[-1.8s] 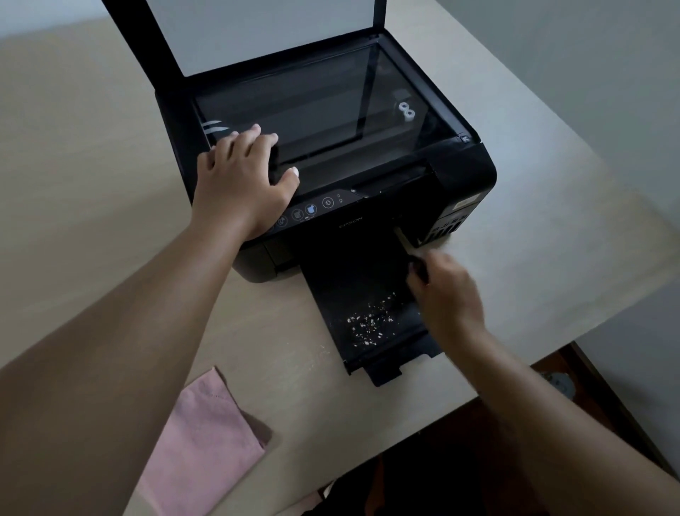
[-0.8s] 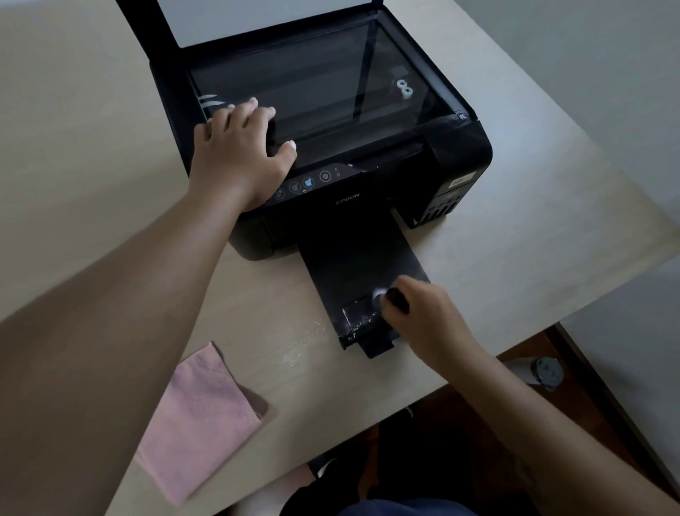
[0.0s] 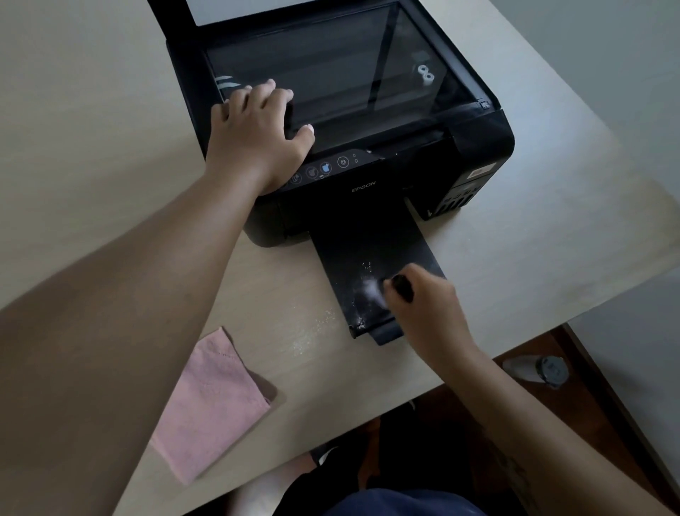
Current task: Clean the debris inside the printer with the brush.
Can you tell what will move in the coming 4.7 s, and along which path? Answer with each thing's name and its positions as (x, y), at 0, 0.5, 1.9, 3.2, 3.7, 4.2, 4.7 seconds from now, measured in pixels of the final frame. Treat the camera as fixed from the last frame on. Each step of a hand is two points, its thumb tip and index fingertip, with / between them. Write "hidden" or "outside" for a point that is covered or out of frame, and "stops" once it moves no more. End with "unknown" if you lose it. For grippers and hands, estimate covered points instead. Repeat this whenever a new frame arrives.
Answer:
small black-handled brush with pale bristles: (389, 288) (375, 302) (376, 279) (368, 310) (403, 267) (427, 222) (365, 216)
right hand: (377, 286)/(391, 301) (368, 298)/(384, 311) (368, 269)/(386, 285) (366, 305)/(376, 313) (404, 259)/(409, 269) (426, 215)/(433, 229) (367, 220)/(369, 216)

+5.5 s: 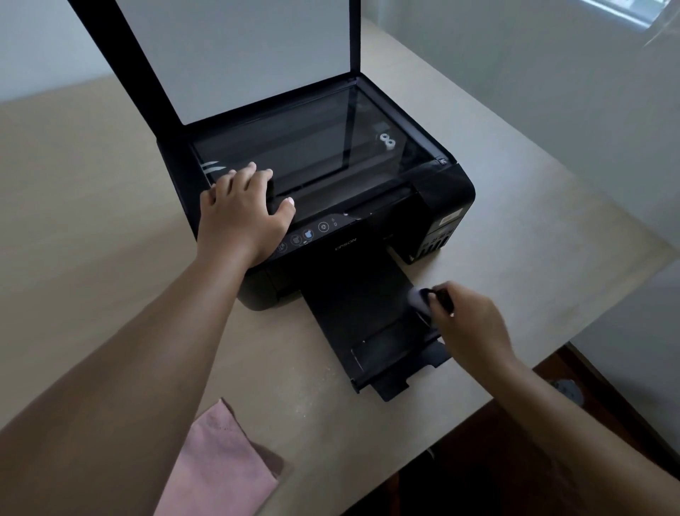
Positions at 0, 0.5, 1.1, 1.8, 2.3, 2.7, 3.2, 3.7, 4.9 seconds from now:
small black-handled brush with pale bristles: (430, 301) (393, 335) (394, 337) (381, 336) (364, 358) (342, 381) (326, 344) (333, 300) (238, 368)
left hand: (287, 197)/(268, 168) (287, 195)/(268, 166) (289, 195)/(269, 168) (288, 196)/(267, 167) (286, 196)/(266, 169) (289, 198)/(268, 170) (290, 200)/(270, 171) (289, 196)/(269, 166) (234, 446)/(196, 429)
right hand: (432, 290)/(435, 303) (394, 331)/(402, 343) (391, 331)/(395, 342) (379, 318)/(392, 336) (366, 344)/(375, 360) (335, 383)/(350, 386) (323, 340)/(330, 343) (347, 307)/(326, 287) (258, 393)/(236, 369)

